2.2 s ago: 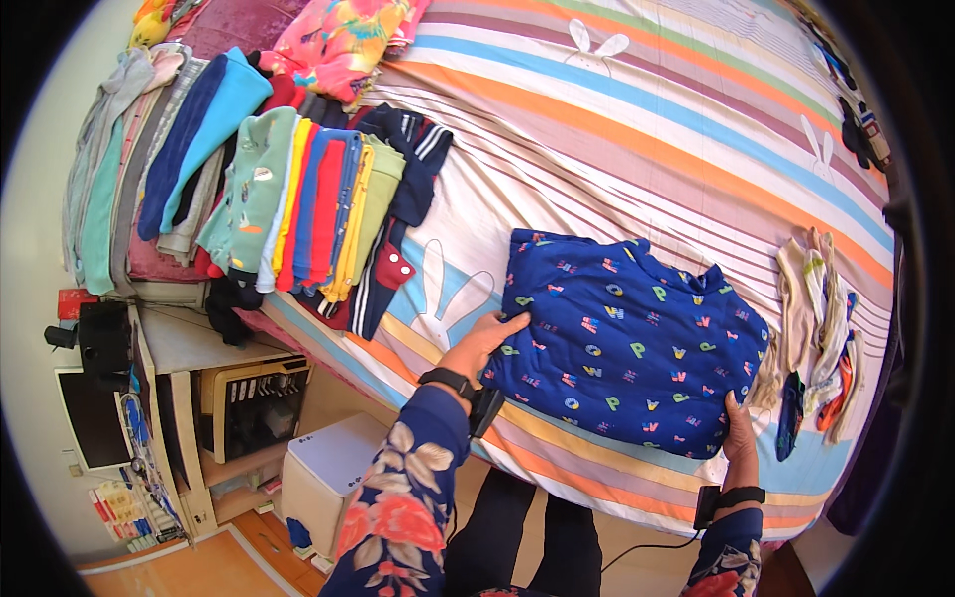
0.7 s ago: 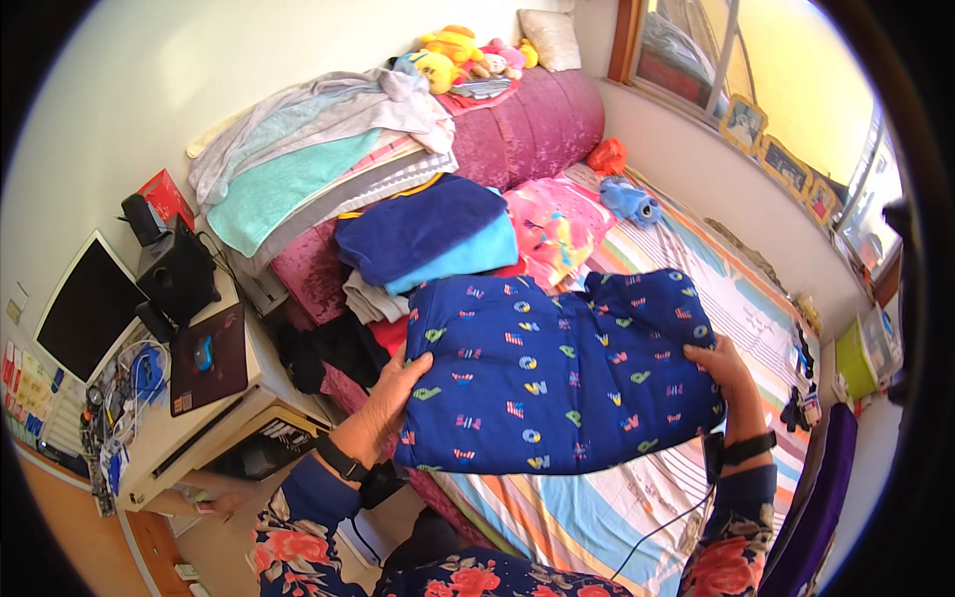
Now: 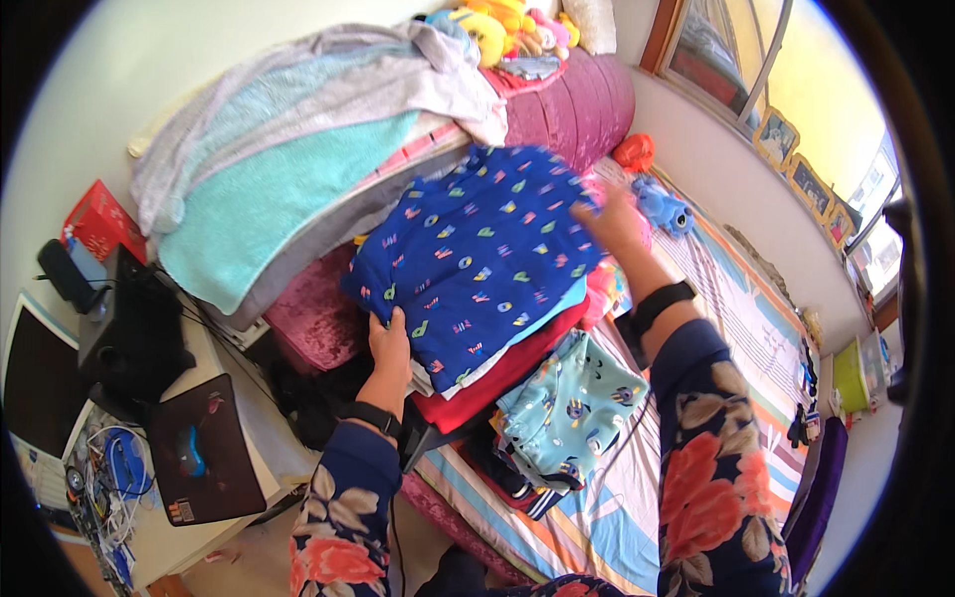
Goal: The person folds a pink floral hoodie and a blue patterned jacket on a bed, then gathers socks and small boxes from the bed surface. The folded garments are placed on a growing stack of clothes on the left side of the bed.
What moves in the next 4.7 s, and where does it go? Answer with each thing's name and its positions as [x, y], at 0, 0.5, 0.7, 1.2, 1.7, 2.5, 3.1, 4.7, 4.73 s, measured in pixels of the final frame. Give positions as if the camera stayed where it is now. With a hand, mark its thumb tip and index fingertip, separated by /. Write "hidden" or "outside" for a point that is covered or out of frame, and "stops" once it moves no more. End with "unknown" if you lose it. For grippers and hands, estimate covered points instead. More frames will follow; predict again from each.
blue patterned jacket: [477, 261] [465, 271] [449, 253] [450, 255] [446, 254] [478, 244] [478, 244] hidden hidden
left hand: [396, 303]/[382, 293] [392, 303]/[383, 294] [375, 286]/[366, 273] [382, 304]/[370, 296] [378, 301]/[370, 300] [543, 529]/[547, 519] [605, 568]/[612, 555] [619, 561]/[630, 538] [618, 562]/[629, 539]
right hand: [577, 207]/[600, 177] [548, 254]/[555, 266] [532, 228]/[542, 233] [540, 224]/[572, 203] [474, 248]/[488, 226] [674, 596]/[684, 581] outside [701, 569]/[712, 553] [702, 569]/[711, 554]

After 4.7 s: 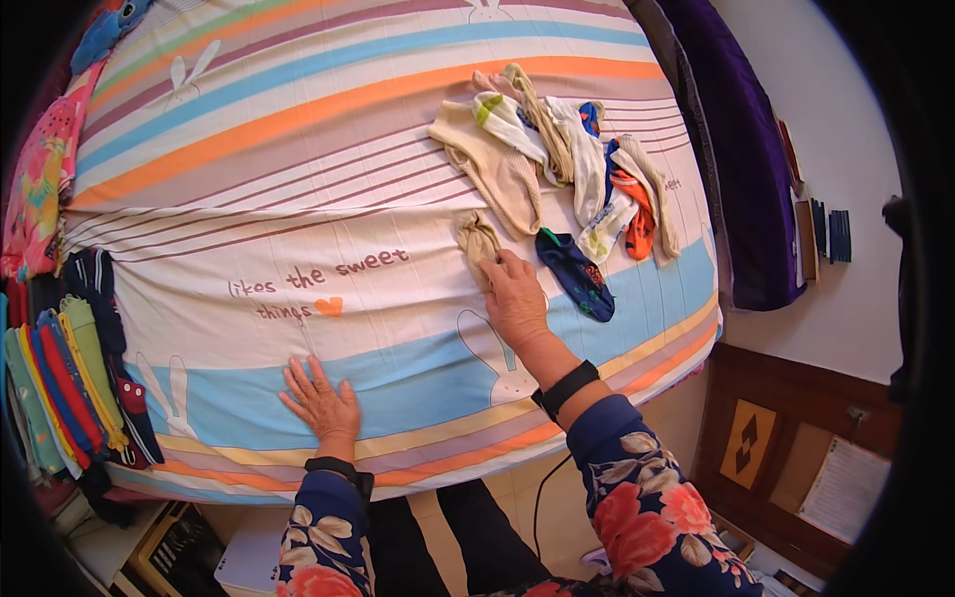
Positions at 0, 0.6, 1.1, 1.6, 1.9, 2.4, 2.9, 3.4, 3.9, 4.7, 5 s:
bunch of socks: [549, 182] [556, 171] [540, 155] [534, 155] [535, 144] [554, 121] [568, 145] [555, 152] [720, 132] [629, 196] [609, 196]
left hand: [342, 384]/[309, 357] [337, 386]/[305, 360] [344, 391]/[312, 364] [350, 397]/[316, 368] [344, 398]/[312, 369] [337, 397]/[306, 370] [333, 394]/[304, 369] [334, 394]/[303, 369] [328, 389]/[295, 360] [530, 243]/[490, 217] [570, 215]/[511, 203]
right hand: [496, 297]/[486, 266] [565, 277]/[571, 256] [476, 195]/[506, 161] [504, 179]/[514, 154] [513, 160]/[539, 103] [546, 113]/[565, 91] [552, 142]/[583, 114] [558, 145]/[586, 113] [717, 126]/[721, 101] [619, 200]/[641, 167] [602, 201]/[630, 162]

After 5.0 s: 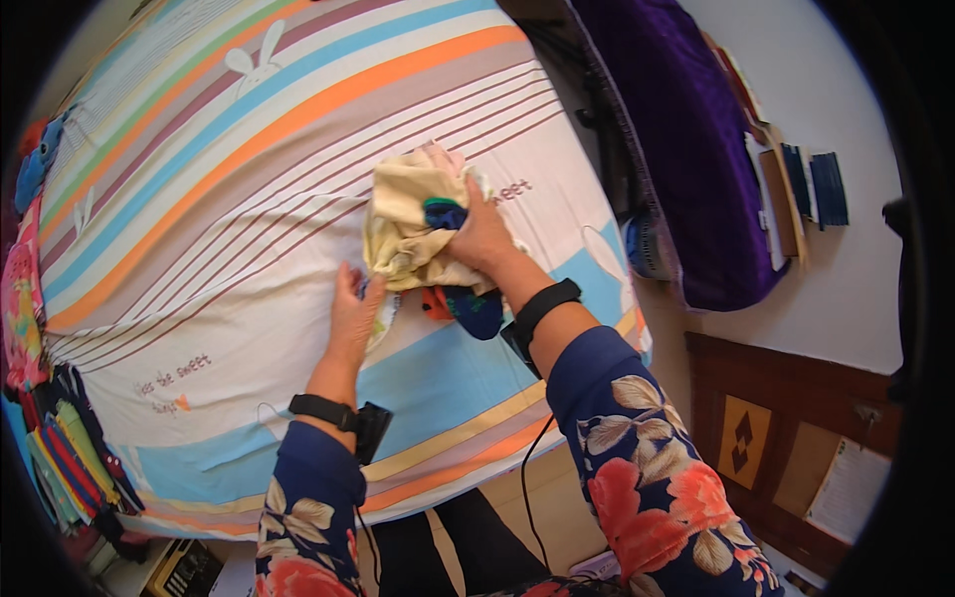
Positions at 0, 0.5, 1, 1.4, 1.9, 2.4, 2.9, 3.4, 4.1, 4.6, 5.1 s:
bunch of socks: [425, 236] [372, 283] [318, 382] [322, 373] [300, 396] [278, 418] stops
left hand: [380, 272]/[343, 262] [364, 313]/[372, 303] [334, 392]/[335, 383] [346, 384]/[336, 374] [304, 397]/[259, 382] [235, 508]/[202, 491] outside/[335, 583] [392, 583]/[364, 564] outside outside outside
right hand: [428, 239]/[473, 175] [367, 325]/[405, 229] [333, 408]/[347, 349] [340, 422]/[351, 360] [369, 455]/[375, 419] [602, 527]/[610, 504] [694, 500]/[701, 477] [697, 491]/[699, 467] [705, 407]/[697, 388] [526, 521]/[511, 495] [471, 492]/[457, 462]

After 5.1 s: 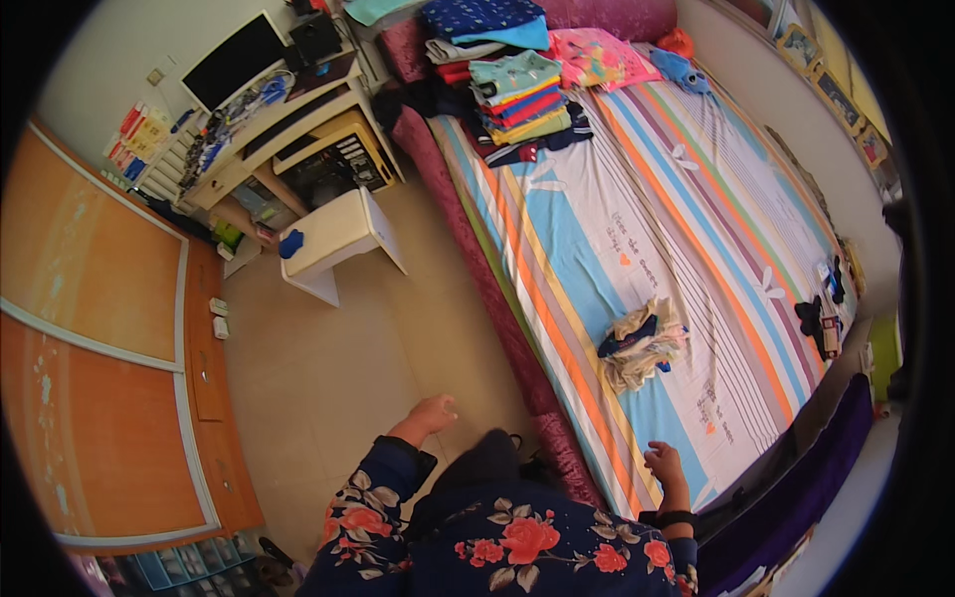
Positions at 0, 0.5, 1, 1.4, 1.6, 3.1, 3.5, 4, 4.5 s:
bunch of socks: [645, 346] [645, 346] [641, 349] [644, 326] [638, 324] [621, 273] [624, 257] [612, 225] [500, 152]
left hand: [457, 418]/[452, 401] [479, 340]/[479, 324] [612, 316]/[609, 287] [640, 326]/[629, 310] [636, 327]/[628, 316] [626, 269]/[626, 272] [614, 247]/[617, 256] [598, 222]/[583, 216] [485, 151]/[499, 163]
right hand: [645, 454]/[649, 445] [627, 392]/[643, 399] [644, 353]/[663, 384] [633, 334]/[650, 341] [623, 330]/[641, 336] [599, 287]/[617, 287] [618, 283]/[611, 282] [611, 248]/[596, 250] [495, 167]/[505, 164]

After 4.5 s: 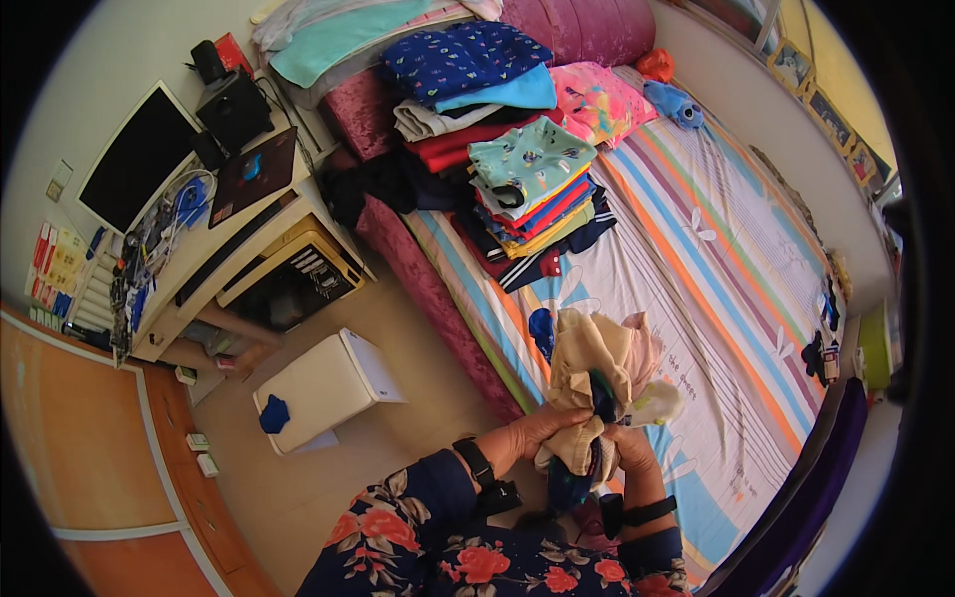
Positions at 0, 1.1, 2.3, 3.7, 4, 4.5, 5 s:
bunch of socks: [600, 396] [666, 343] [581, 265] [632, 314] [650, 323] [651, 356] [675, 513]
left hand: [590, 414]/[600, 413] [655, 379]/[665, 339] [544, 215]/[543, 216] [490, 245]/[494, 244] [487, 237]/[492, 236] [588, 279]/[592, 278] [689, 477]/[672, 493]
right hand: [602, 429]/[598, 397] [664, 366]/[655, 350] [577, 267]/[572, 260] [632, 327]/[617, 323] [647, 338]/[631, 334] [645, 371]/[642, 360] [661, 519]/[673, 502]

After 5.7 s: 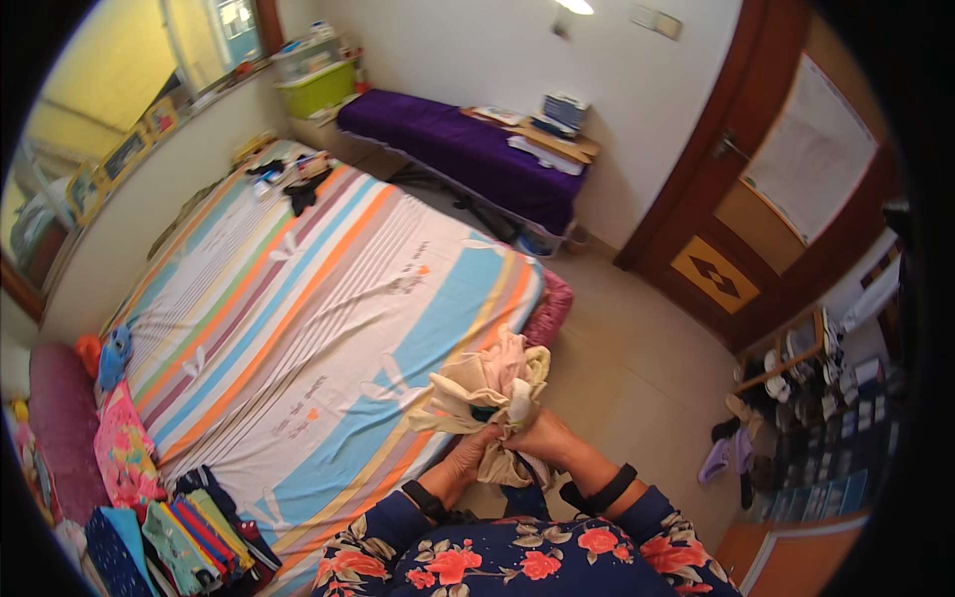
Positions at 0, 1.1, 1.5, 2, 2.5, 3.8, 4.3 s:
bunch of socks: [489, 406] [572, 232] [573, 221] [493, 293] [430, 344] [440, 344] [429, 322]
left hand: [500, 429]/[518, 418] [552, 243]/[558, 250] [555, 239]/[568, 232] [489, 310]/[491, 293] [439, 353]/[428, 360] [443, 347]/[440, 343] [432, 321]/[429, 320]
right hand: [503, 440]/[506, 418] [613, 228]/[586, 219] [600, 197]/[575, 200] [545, 205]/[531, 209] [529, 225]/[523, 231] [442, 325]/[442, 335] [441, 291]/[439, 294]

